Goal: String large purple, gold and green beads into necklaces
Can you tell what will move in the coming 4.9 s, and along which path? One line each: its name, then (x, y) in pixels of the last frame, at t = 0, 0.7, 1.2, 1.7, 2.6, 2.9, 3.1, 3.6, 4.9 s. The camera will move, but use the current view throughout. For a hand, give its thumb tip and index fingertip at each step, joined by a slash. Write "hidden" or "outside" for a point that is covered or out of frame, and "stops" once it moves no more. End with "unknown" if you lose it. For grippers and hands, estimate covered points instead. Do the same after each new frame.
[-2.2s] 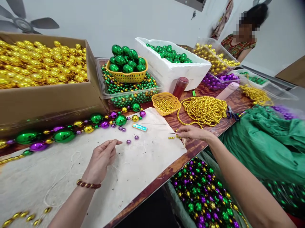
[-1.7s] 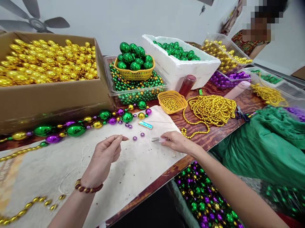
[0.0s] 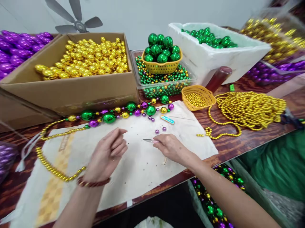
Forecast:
small thread snips: (151, 141) (182, 121) (184, 124) stops
long beading needle: hidden hidden hidden hidden (118, 195) (112, 180) (113, 172) (125, 168) (127, 168)
white thread: (113, 148) (113, 148) (113, 148) (113, 148) (116, 155) (122, 168) (121, 166) (118, 161) (120, 165)
right hand: (156, 142)/(156, 143) (187, 120)/(185, 117) unknown

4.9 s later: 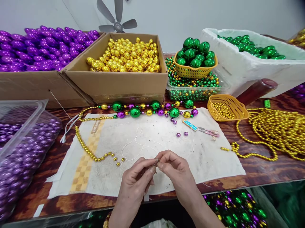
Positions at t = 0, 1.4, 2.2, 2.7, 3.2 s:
long beading needle: (155, 162) (156, 161) (162, 160) (186, 174) (164, 171)
white thread: (153, 158) (155, 159) (181, 154) (245, 196) (223, 194)
left hand: (154, 169)/(157, 160) (155, 170)/(160, 161) (159, 167)/(168, 158) (183, 178)/(191, 169) (203, 184)/(204, 190)
right hand: (159, 162)/(161, 168) (161, 162)/(162, 166) (208, 149)/(204, 149) unknown

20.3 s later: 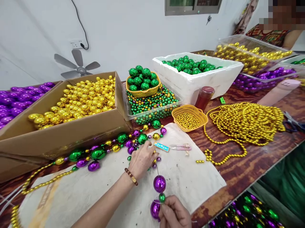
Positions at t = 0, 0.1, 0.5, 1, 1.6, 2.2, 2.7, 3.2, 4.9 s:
long beading needle: hidden hidden (146, 180) (139, 188) (151, 186) (155, 169) (169, 170) (167, 173) hidden
white thread: hidden hidden hidden (143, 224) (159, 201) (156, 197) (162, 179) (143, 190) hidden
small green bead: hidden hidden (159, 207) (155, 213) (158, 192) (153, 189) hidden hidden hidden
large purple bead: hidden hidden (152, 193) (146, 200) (149, 184) (154, 175) (148, 197) (113, 203) hidden
small gold bead: hidden (147, 150) (129, 168) (126, 170) (143, 176) (155, 166) hidden hidden hidden
left hand: (156, 152)/(156, 150) (152, 151)/(152, 147) (128, 167)/(131, 165) (124, 169)/(124, 169) (140, 176)/(146, 169) (157, 158)/(160, 158) (163, 183)/(162, 187) (128, 203)/(128, 212) (145, 69)/(142, 67)

